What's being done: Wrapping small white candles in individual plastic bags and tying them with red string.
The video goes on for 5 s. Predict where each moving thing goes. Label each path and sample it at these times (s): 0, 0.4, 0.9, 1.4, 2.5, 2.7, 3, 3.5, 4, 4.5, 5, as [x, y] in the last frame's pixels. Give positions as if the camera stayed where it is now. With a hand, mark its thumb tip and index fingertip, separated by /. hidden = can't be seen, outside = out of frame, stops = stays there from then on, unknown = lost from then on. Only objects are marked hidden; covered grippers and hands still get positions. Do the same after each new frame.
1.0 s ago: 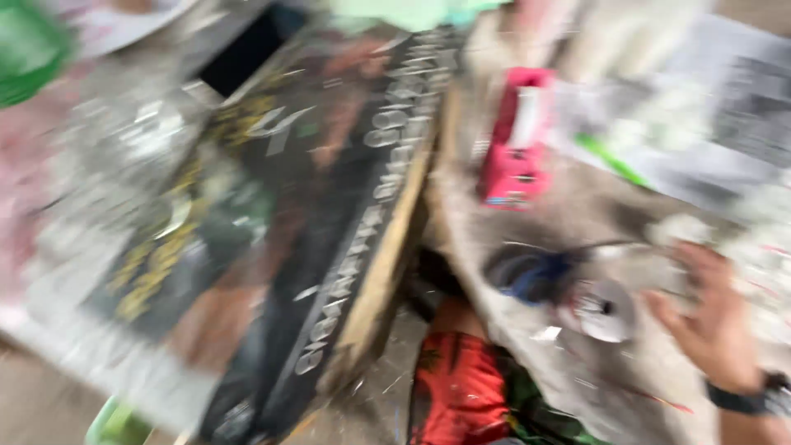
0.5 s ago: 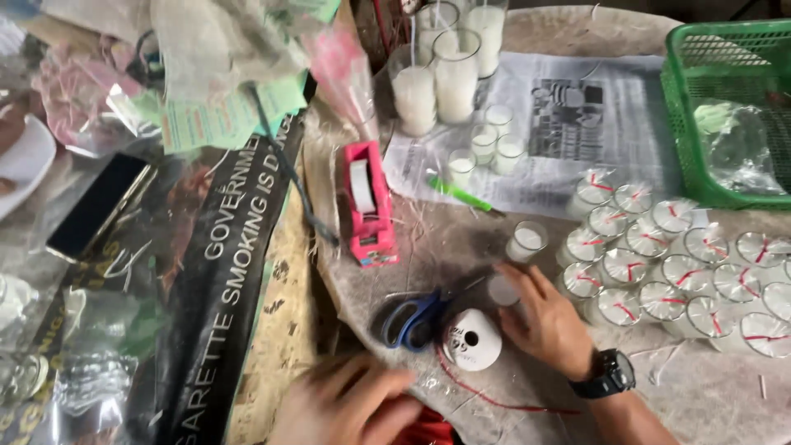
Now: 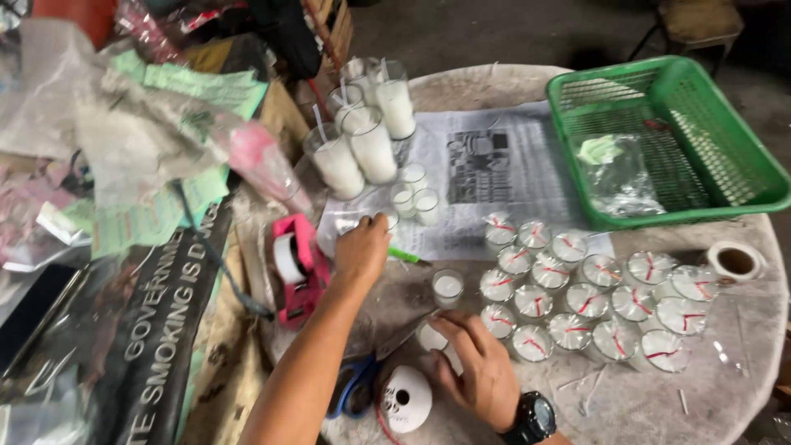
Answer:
small white candle in glass: [387, 226] [437, 319] [445, 325] [449, 320] [442, 382] [436, 380] [445, 378] stops
small white candle in glass: [426, 205] [426, 205] [426, 205] [426, 205] [422, 204] [428, 214] [438, 257] [471, 323] [492, 334] stops
left hand: [389, 238]/[380, 227] [434, 321]/[430, 313] [433, 336]/[425, 311] [424, 328]/[424, 314] [422, 222]/[421, 207] [421, 219]/[420, 220] [426, 265]/[425, 261] [413, 326]/[424, 311] [458, 353]/[452, 325] [468, 363]/[465, 335] [466, 358]/[462, 331]
right hand: [434, 352]/[433, 319] [445, 338]/[460, 286] [458, 336]/[455, 295] [453, 339]/[457, 294] [445, 371]/[438, 358] [442, 372]/[434, 357] [440, 373]/[448, 336] [485, 343]/[462, 298] [519, 325]/[475, 308] [500, 358]/[483, 314] [496, 359]/[485, 314]

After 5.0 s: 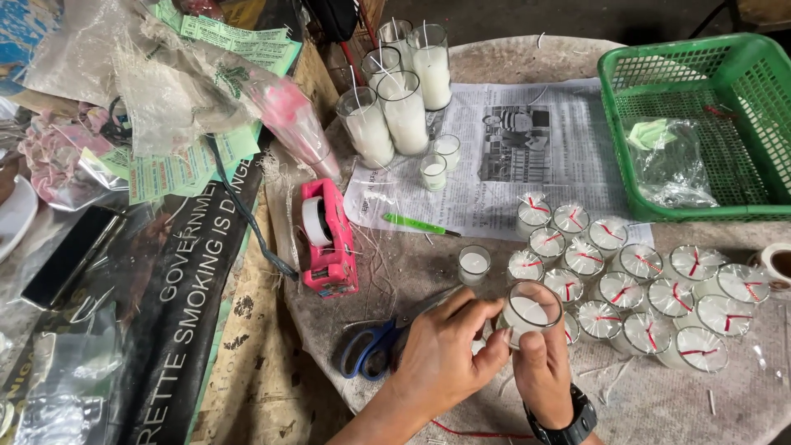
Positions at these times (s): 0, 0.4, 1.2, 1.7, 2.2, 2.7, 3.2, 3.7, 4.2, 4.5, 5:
small white candle in glass: [530, 314] [527, 312] [526, 309] [524, 315] [503, 345] [516, 355] [512, 355] [508, 359] [503, 364] stops
small white candle in glass: [433, 172] [433, 172] [433, 172] [433, 172] [434, 169] [436, 173] [454, 244] [484, 327] [491, 333] [502, 324] [508, 324]
left hand: [505, 331]/[502, 304] [499, 318]/[498, 309] [501, 328]/[495, 307] [407, 261]/[421, 295] [430, 180]/[430, 180] [442, 182]/[434, 183] [434, 243]/[434, 242] [453, 314]/[454, 324] [478, 325]/[470, 321] [472, 323]/[473, 320] [489, 337]/[481, 323]
right hand: [534, 336]/[522, 292] [536, 337]/[524, 291] [542, 324]/[527, 285] [519, 329]/[519, 287] [489, 367]/[492, 320] [512, 381]/[514, 334] [499, 369]/[512, 322] [502, 343]/[486, 310] [499, 354]/[483, 308] [513, 339]/[501, 301] [502, 349]/[511, 306]

